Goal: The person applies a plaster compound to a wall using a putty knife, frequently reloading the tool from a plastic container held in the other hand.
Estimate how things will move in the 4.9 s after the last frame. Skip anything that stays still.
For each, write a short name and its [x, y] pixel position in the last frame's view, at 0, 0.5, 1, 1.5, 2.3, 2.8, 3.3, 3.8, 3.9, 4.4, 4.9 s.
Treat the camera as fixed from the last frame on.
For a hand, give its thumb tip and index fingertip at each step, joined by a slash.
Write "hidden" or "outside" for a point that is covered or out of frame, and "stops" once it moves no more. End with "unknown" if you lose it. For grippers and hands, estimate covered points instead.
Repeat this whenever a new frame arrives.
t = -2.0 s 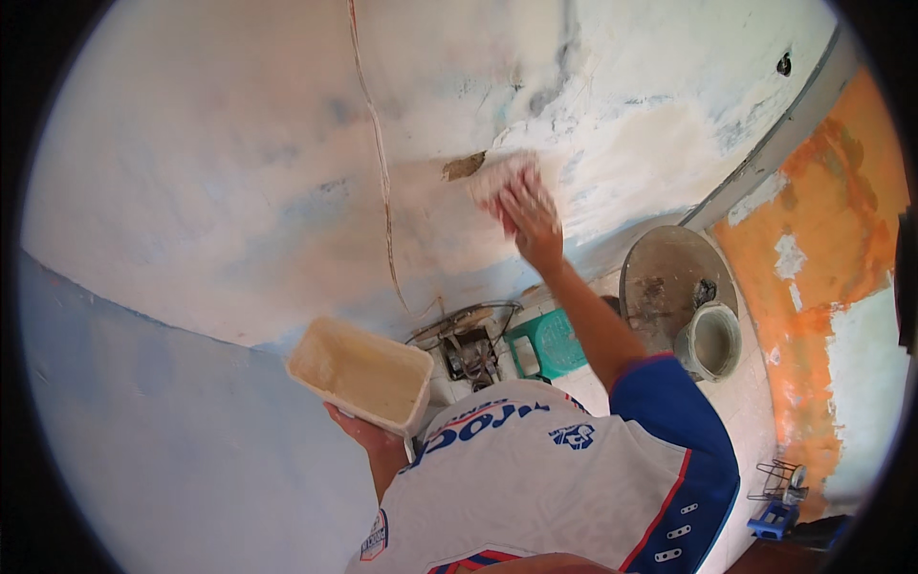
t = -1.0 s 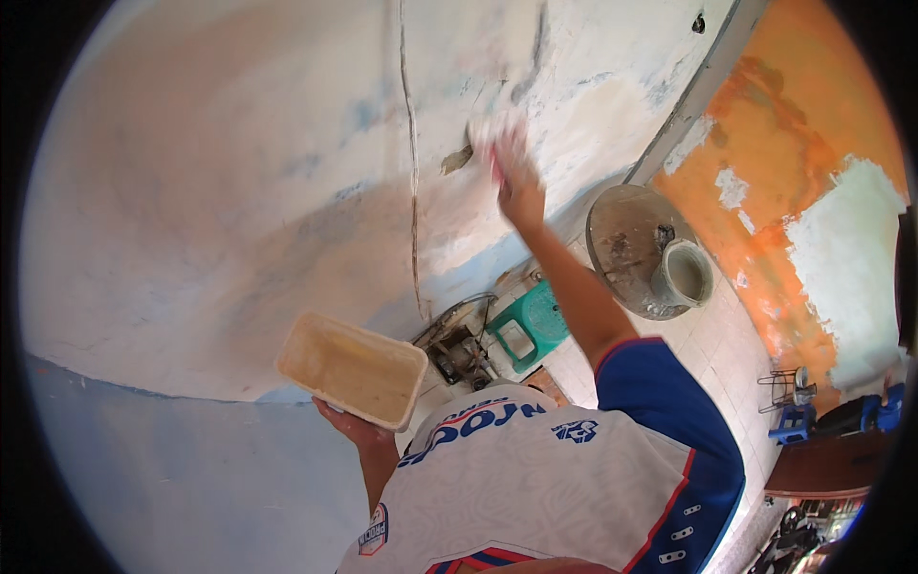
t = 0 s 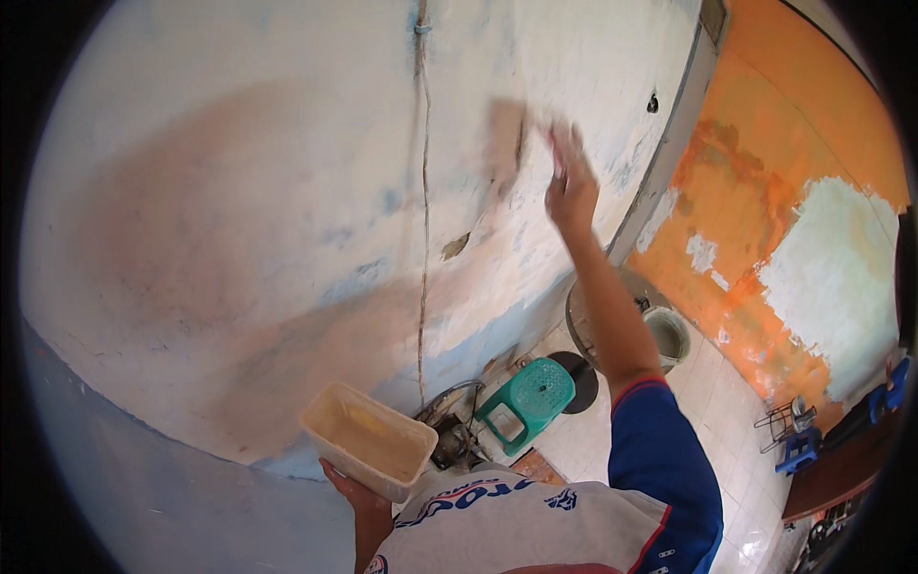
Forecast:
cream plastic plaster container: [369, 439] [359, 440] [394, 407] [416, 420] [475, 430] [477, 432] [505, 426] [501, 435] [501, 436] [495, 427] [385, 447]
red putty knife: [556, 143] [509, 133] [552, 307] [565, 386] [534, 427] [546, 432] [559, 410] [559, 406] [559, 403] [558, 368] [538, 283]
left hand: [322, 458]/[343, 432] [314, 462]/[335, 433] [335, 420]/[362, 395] [373, 408]/[398, 370] [394, 441]/[410, 397] [397, 444]/[411, 397] [451, 428]/[469, 396] [448, 434]/[470, 415] [450, 432]/[472, 414] [438, 437]/[458, 414] [345, 479]/[356, 444]
right hand: [563, 164]/[555, 127] [524, 151]/[508, 125] [574, 310]/[570, 295] [590, 399]/[595, 380] [545, 428]/[526, 416] [573, 422]/[553, 412] [576, 397]/[553, 384] [575, 393]/[551, 386] [575, 390]/[552, 384] [576, 362]/[555, 352] [558, 285]/[548, 277]

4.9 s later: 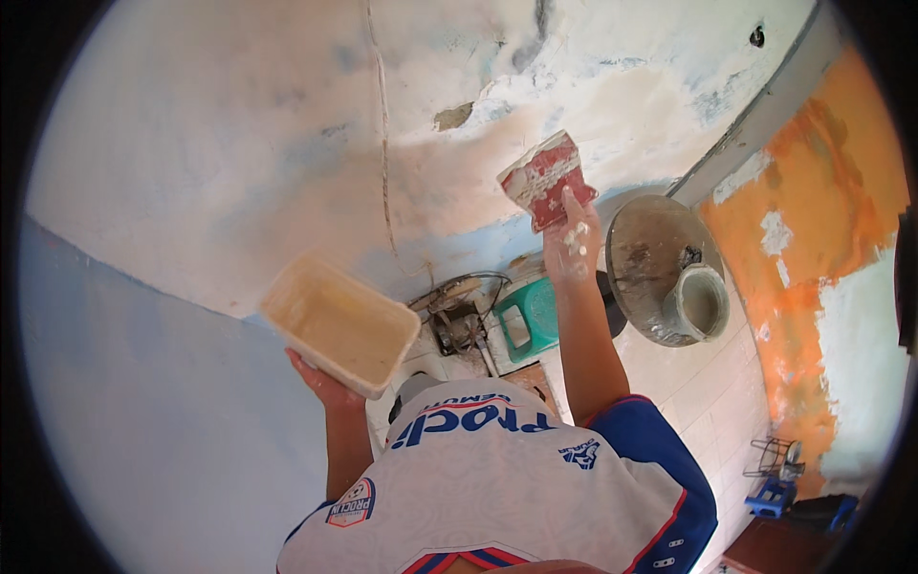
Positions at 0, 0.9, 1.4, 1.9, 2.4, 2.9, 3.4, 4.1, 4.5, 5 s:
cream plastic plaster container: [340, 324] [234, 306] [241, 302] hidden hidden hidden [244, 307] [272, 300] [281, 299] [333, 292]
red putty knife: [546, 181] [522, 89] [517, 108] [486, 113] [522, 126] [560, 131] [505, 116] [514, 113] [489, 118] [464, 168]
left hand: [289, 349]/[314, 315] [214, 309]/[233, 289] [217, 298]/[236, 280] unknown
right hand: [571, 190]/[563, 176] [501, 112]/[521, 88] [496, 129]/[518, 101] [479, 143]/[491, 111] [509, 152]/[526, 117] [528, 156]/[550, 128] [494, 136]/[506, 112] [491, 143]/[508, 117] [479, 144]/[490, 117] [464, 184]/[461, 159]

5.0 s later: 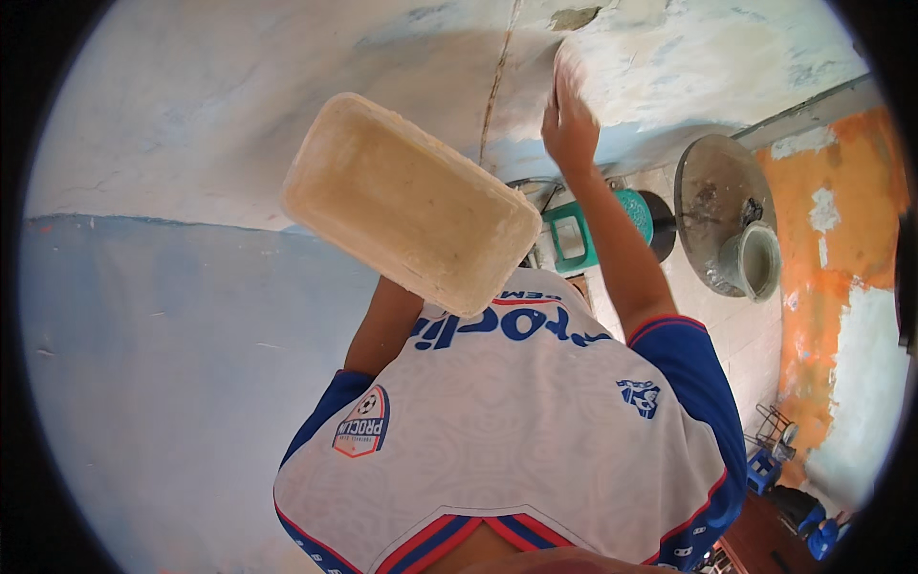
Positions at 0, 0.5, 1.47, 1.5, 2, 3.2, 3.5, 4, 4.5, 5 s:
cream plastic plaster container: [410, 204] [451, 203] [471, 179] [471, 181] [473, 185] [440, 203] [406, 198] [370, 206] [352, 206] [363, 202]
red putty knife: [568, 75] [597, 21] [631, 10] [623, 23] [635, 27] [730, 31] [647, 38] [685, 45] [679, 12] outside
left hand: [373, 176]/[404, 142] [405, 181]/[433, 145] [416, 192]/[444, 150] [415, 192]/[444, 150] [415, 201]/[443, 159] [401, 220]/[428, 183] [367, 214]/[396, 176] [323, 214]/[352, 182] [305, 218]/[341, 189] [312, 210]/[350, 183]
right hand: [565, 92]/[567, 65] [591, 52]/[595, 24] [619, 37]/[625, 4] [620, 46]/[625, 14] [635, 53]/[640, 26] [700, 47]/[704, 33] [653, 67]/[655, 49] [672, 65]/[684, 50] [674, 27]/[682, 5] [733, 7]/outside

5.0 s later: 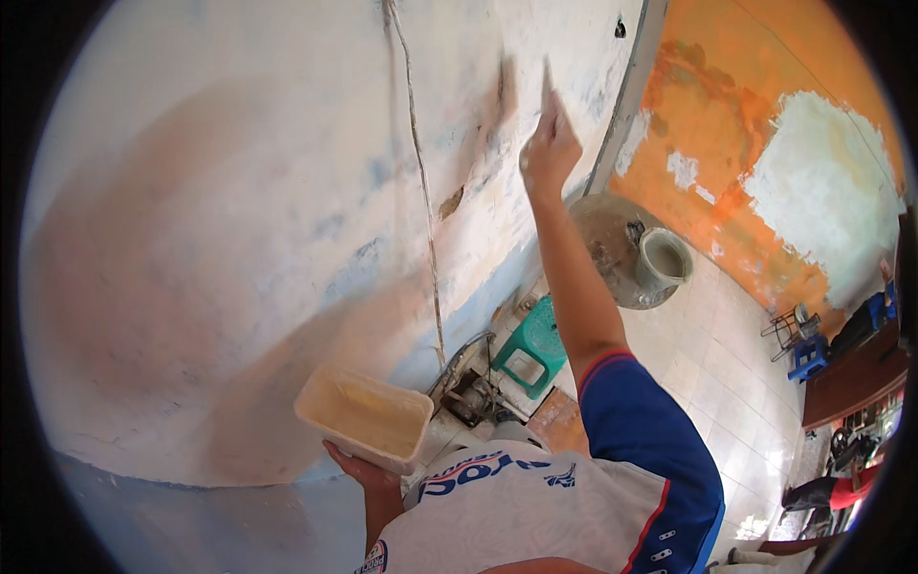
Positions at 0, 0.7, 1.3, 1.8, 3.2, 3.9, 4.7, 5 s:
cream plastic plaster container: [364, 418] [361, 426] [370, 429] [406, 391] [455, 450] [451, 485] [452, 484] [443, 470]
red putty knife: [548, 90] [483, 123] [539, 127] [532, 217] [507, 422] [486, 489] [511, 495] [507, 443]
left hand: [325, 440]/[345, 407] [324, 450]/[341, 418] [330, 451]/[347, 416] [357, 434]/[373, 390] [400, 507]/[390, 459] [394, 548]/[380, 505] [384, 542]/[374, 499] [390, 529]/[385, 484]
right hand: [539, 122]/[544, 100] [490, 149]/[492, 120] [545, 154]/[543, 131] [557, 226]/[549, 210] [537, 405]/[519, 396] [491, 486]/[469, 491] [534, 475]/[510, 473] [527, 425]/[502, 413]

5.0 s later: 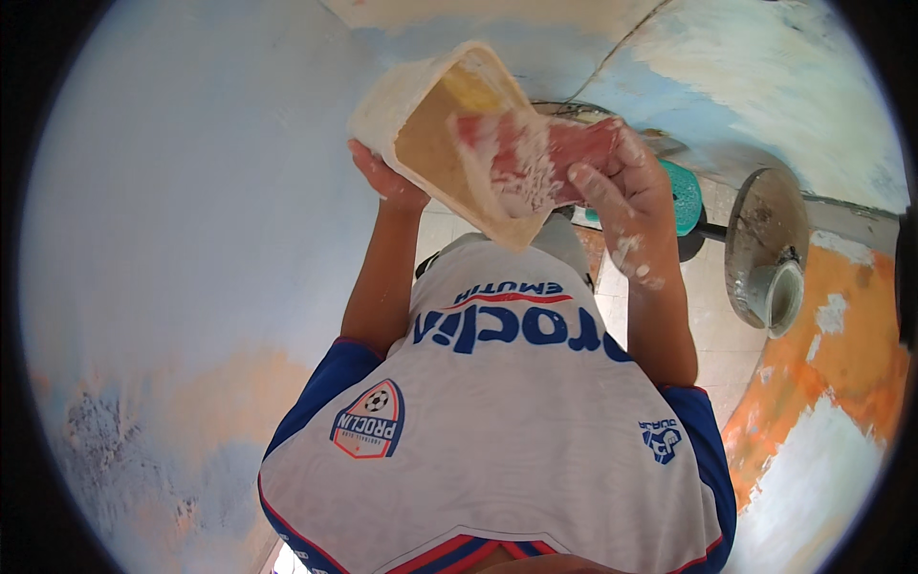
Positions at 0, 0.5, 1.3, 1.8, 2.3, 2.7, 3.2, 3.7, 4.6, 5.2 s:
cream plastic plaster container: [452, 141] [509, 119] [628, 77] [669, 101] [610, 79] [527, 69] [470, 76] [471, 84] [462, 71] [463, 70]
red putty knife: [531, 161] [615, 129] [746, 109] [800, 138] [781, 94] [814, 56] [780, 69] [776, 69] [741, 59] [806, 60]
left hand: [343, 140]/[391, 99] [416, 105]/[467, 79] [557, 33]/[588, 37] [604, 46]/[631, 54] [521, 45]/[555, 33] [428, 50]/[468, 30] [385, 65]/[435, 44] [381, 67]/[430, 52] [376, 60]/[427, 43] [377, 58]/[428, 42]
right hand: [573, 171]/[568, 130] [642, 149]/[653, 130] [747, 138]/[755, 121] [804, 161]/[810, 141] [787, 114]/[784, 101] [786, 56]/[813, 52] [749, 72]/[776, 56] [748, 78]/[773, 56] [734, 73]/[749, 54] [769, 65]/[782, 55]

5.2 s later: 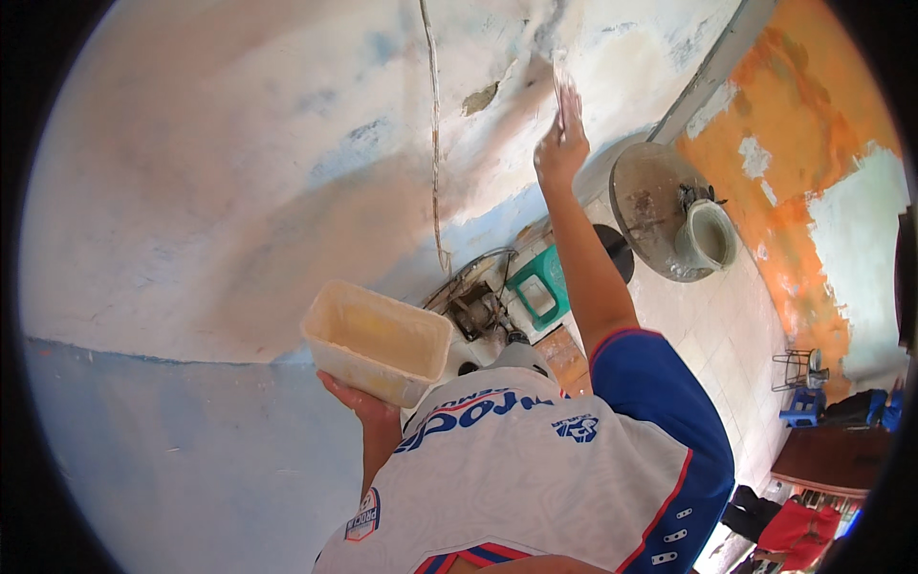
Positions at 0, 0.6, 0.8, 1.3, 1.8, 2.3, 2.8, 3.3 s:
cream plastic plaster container: [376, 342] [381, 344] [387, 339] [408, 323] [426, 320] [445, 306] [457, 300] [469, 293]
red putty knife: [562, 83] [599, 61] [511, 138] [512, 132] [522, 113] [557, 68] [576, 32] [606, 46]
left hand: [318, 376]/[338, 336] [326, 376]/[344, 339] [333, 375]/[349, 336] [353, 356]/[367, 316] [373, 355]/[385, 317] [399, 346]/[404, 310] unknown
right hand: [546, 123]/[547, 102] [587, 88]/[591, 69] [516, 155]/[509, 132] [515, 155]/[506, 135] [523, 135]/[515, 114] [547, 101]/[543, 78] [568, 68]/[567, 45] [597, 78]/[595, 58]

